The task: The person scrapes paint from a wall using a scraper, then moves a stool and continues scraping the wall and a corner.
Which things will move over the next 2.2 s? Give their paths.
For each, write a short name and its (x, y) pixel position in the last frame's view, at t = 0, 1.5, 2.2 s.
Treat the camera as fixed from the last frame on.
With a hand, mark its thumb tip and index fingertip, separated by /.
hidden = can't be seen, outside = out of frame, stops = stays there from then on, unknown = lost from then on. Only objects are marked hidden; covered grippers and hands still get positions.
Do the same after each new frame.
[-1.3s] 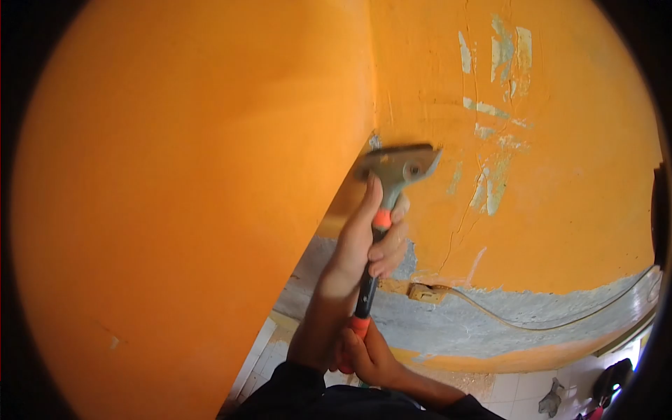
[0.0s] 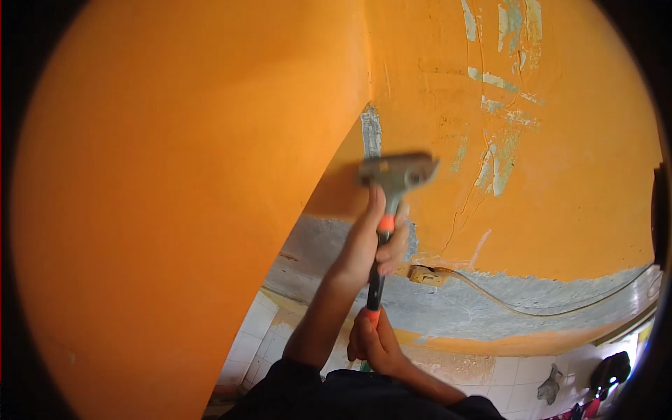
paint scraper with grey head and black-orange handle: (386, 220) (380, 259) (380, 267)
left hand: (367, 188)/(398, 227) (366, 238)/(386, 269) (368, 241)/(386, 274)
right hand: (362, 322)/(357, 323) (357, 328)/(356, 332) (359, 334)/(356, 339)

